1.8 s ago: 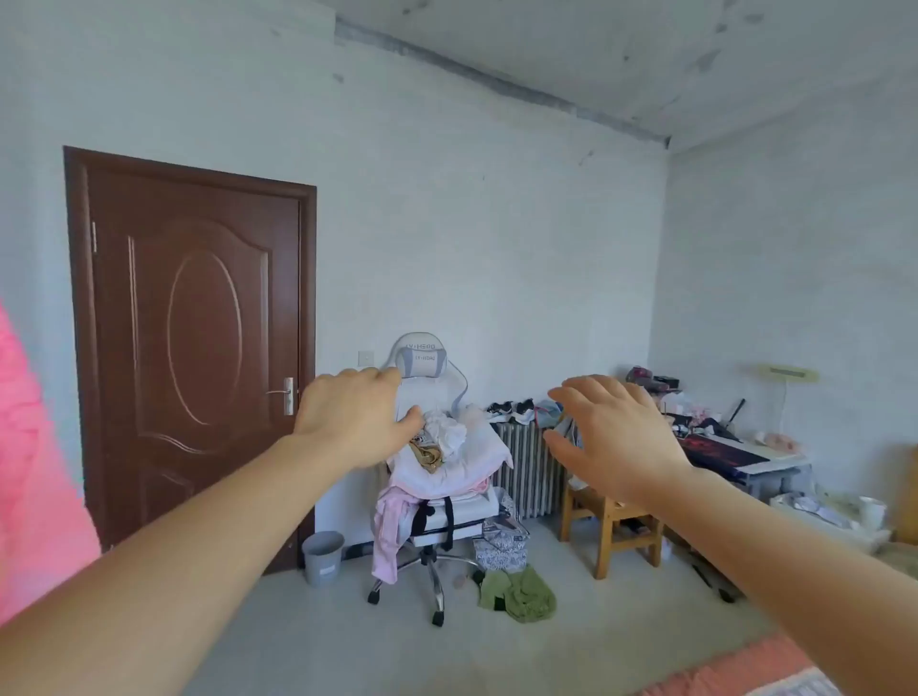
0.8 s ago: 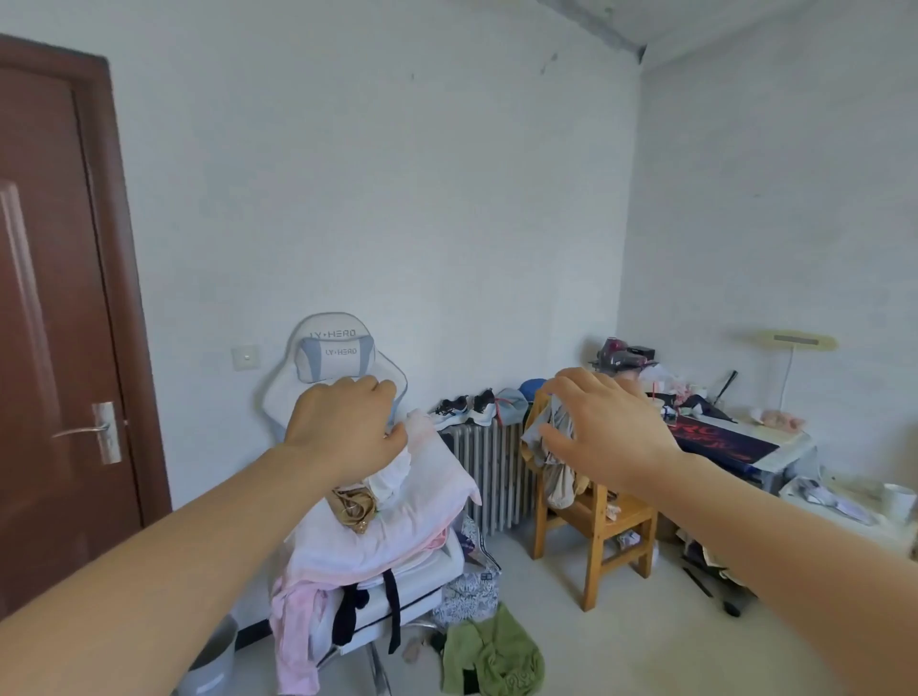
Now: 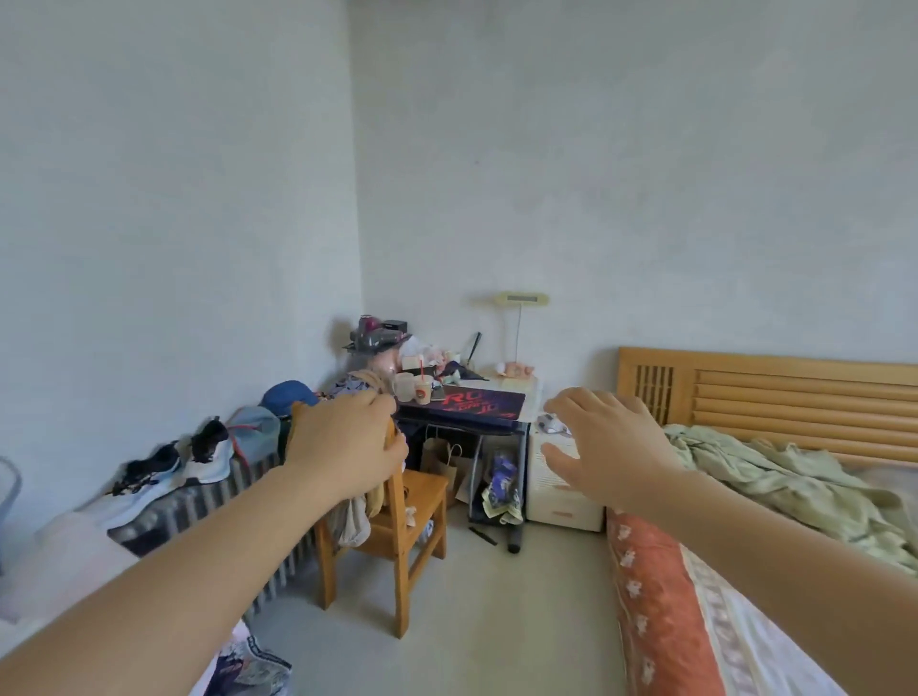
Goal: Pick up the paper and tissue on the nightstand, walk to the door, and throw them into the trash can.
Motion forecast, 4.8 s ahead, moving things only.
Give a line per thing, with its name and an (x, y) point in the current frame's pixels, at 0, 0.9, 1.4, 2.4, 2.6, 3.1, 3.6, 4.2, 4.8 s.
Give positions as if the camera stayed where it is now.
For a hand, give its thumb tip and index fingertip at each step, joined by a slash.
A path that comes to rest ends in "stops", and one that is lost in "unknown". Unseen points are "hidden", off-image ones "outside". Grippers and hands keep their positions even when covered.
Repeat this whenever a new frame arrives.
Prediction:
left hand: (407, 421)/(395, 403) (539, 341)/(532, 339) (544, 336)/(540, 334) (560, 369)/(556, 371) (557, 380)/(554, 381) (566, 406)/(561, 410) (568, 421)/(563, 425) stops
right hand: (541, 436)/(541, 398) (606, 342)/(611, 332) (590, 334)/(594, 331) (587, 370)/(590, 369) (583, 383)/(587, 384) (587, 409)/(591, 410) (588, 424)/(591, 426) (592, 423)/(592, 427) (595, 414)/(596, 417)

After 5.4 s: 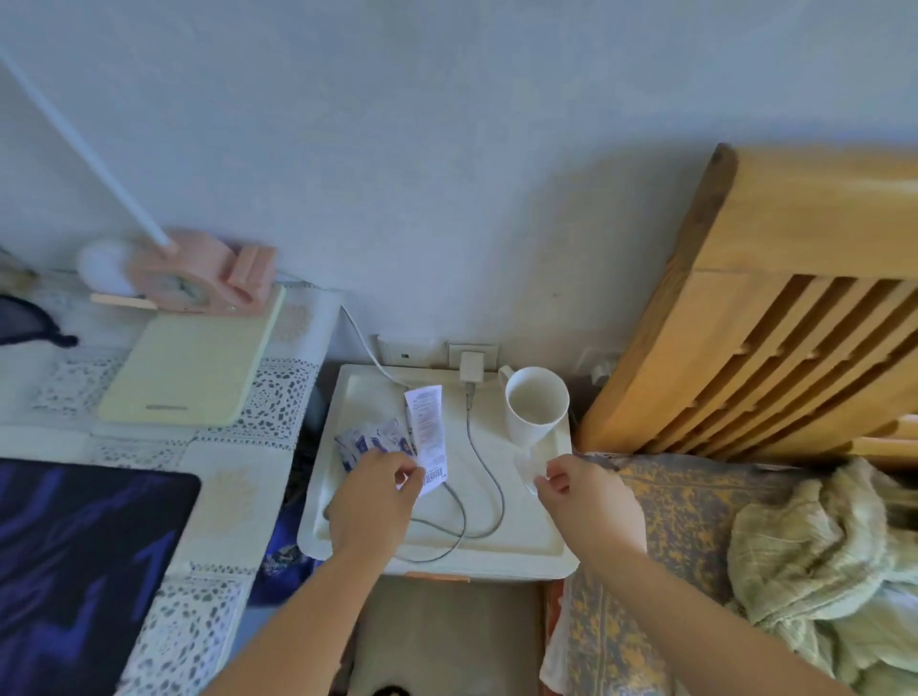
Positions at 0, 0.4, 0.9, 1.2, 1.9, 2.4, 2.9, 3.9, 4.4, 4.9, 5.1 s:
printed paper receipt: (426, 435) (226, 336) hidden hidden hidden hidden hidden hidden hidden hidden hidden
small crumpled white tissue: (526, 472) (352, 360) hidden hidden hidden hidden hidden hidden hidden hidden hidden
left hand: (416, 462)/(415, 469) (169, 409)/(167, 426) unknown
right hand: (541, 470)/(540, 470) (376, 350)/(380, 365) unknown

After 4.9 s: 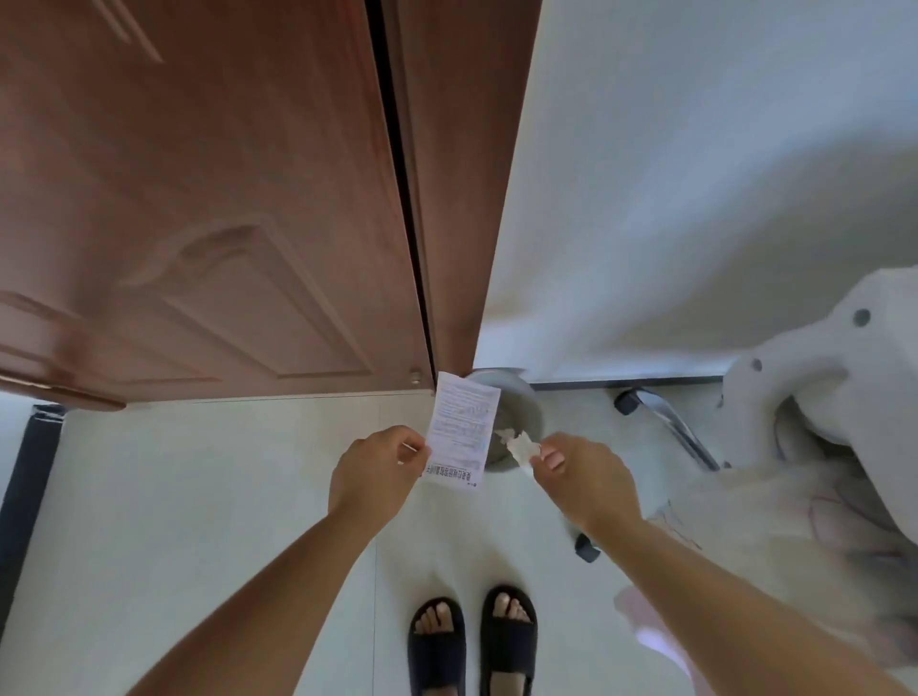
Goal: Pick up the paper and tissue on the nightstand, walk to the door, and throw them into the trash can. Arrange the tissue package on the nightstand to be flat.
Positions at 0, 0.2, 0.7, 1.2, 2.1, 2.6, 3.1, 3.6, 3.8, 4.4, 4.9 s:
printed paper receipt: (460, 431) (464, 430) (501, 423) (501, 423) hidden hidden hidden hidden hidden hidden hidden
small crumpled white tissue: (522, 449) (515, 449) (523, 418) (523, 418) hidden hidden hidden hidden hidden hidden hidden
left hand: (428, 445)/(427, 452) (443, 440)/(444, 447) (466, 415)/(454, 406) (435, 371)/(428, 345) unknown
right hand: (537, 456)/(535, 462) (528, 452)/(528, 458) (539, 420)/(539, 415) (638, 318)/(659, 251) unknown

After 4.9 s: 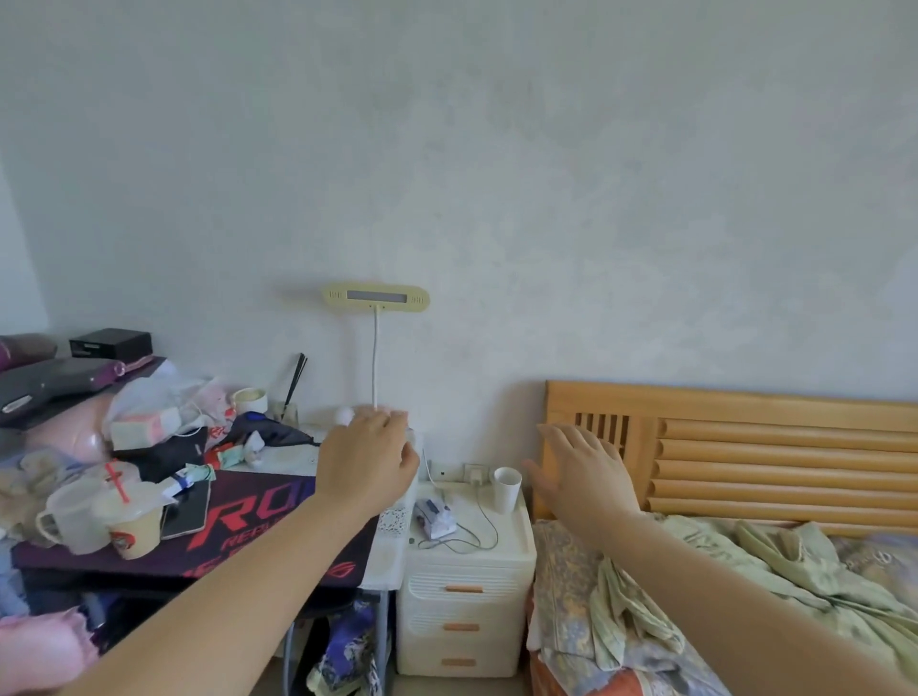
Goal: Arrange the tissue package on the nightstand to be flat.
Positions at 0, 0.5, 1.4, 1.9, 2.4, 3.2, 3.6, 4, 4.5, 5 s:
small translucent plastic box: hidden (458, 499) (458, 499) (458, 499) (456, 497) (441, 441) (375, 434) (344, 438) (336, 438) (336, 439)
left hand: (402, 446)/(400, 433) (437, 448)/(433, 445) (458, 485)/(453, 488) (443, 505)/(442, 500) (443, 502)/(441, 496) (436, 441)/(431, 437) (371, 436)/(370, 428) (339, 444)/(340, 435) (334, 444)/(332, 433) (333, 444)/(330, 438)
right hand: (524, 455)/(538, 418) (514, 445)/(524, 430) (472, 491)/(475, 484) (450, 492)/(461, 485) (453, 494)/(461, 489) (441, 440)/(443, 429) (377, 433)/(378, 423) (346, 440)/(348, 428) (340, 440)/(340, 432) (341, 442)/(343, 436)

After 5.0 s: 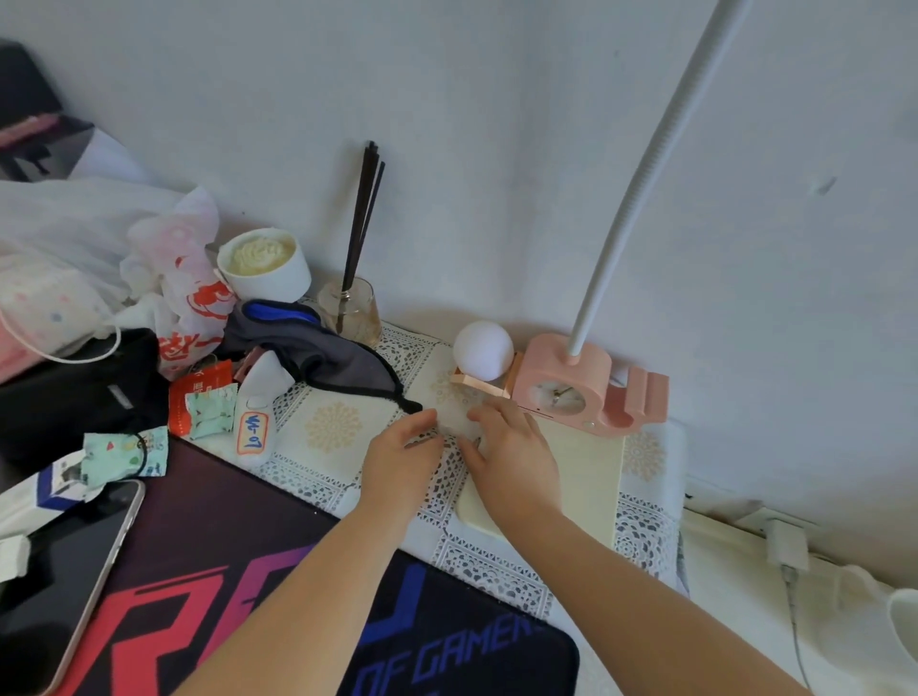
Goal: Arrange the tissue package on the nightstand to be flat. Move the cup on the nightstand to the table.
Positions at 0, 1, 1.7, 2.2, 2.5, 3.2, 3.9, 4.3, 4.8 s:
white mug: (878, 634) (878, 634) (878, 634) (890, 635) (892, 631) (612, 443) (434, 410) (440, 417) (432, 421)
left hand: (441, 437)/(438, 409) (847, 607)/(815, 560) (856, 637)/(824, 597) (880, 654)/(866, 611) (875, 651)/(879, 619) (597, 531)/(632, 511) (405, 465)/(418, 459) (405, 486)/(420, 483) (411, 485)/(430, 452)
right hand: (463, 439)/(470, 414) outside (893, 692)/outside (912, 674)/outside outside (707, 565)/(731, 418) (418, 471)/(442, 377) (428, 476)/(444, 384) (421, 483)/(446, 383)

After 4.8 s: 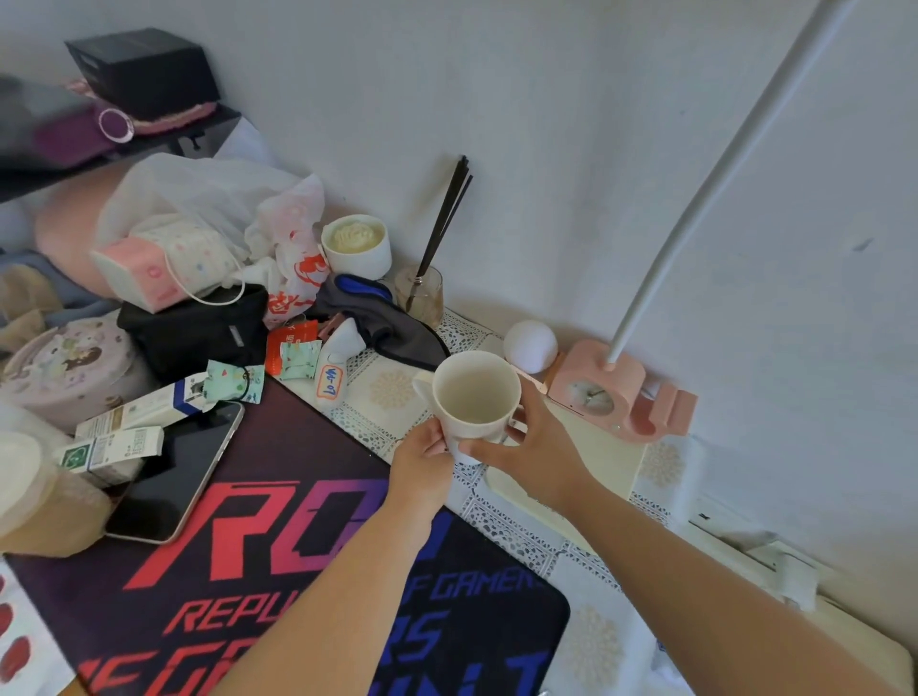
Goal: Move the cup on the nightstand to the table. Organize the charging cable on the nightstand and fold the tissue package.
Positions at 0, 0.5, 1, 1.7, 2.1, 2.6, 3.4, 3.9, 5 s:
white mug: (475, 400) (440, 408) (440, 408) hidden hidden hidden hidden hidden hidden
left hand: (452, 446)/(471, 422) (621, 578)/(655, 570) (756, 619)/(755, 597) (807, 589)/(795, 608) (802, 586)/(786, 597) (764, 586)/(763, 597) (807, 661)/(813, 675) outside outside
right hand: (462, 443)/(495, 366) (714, 575)/(735, 535) (813, 658)/(843, 642) (788, 614)/(776, 640) outside/(800, 687) outside outside outside outside

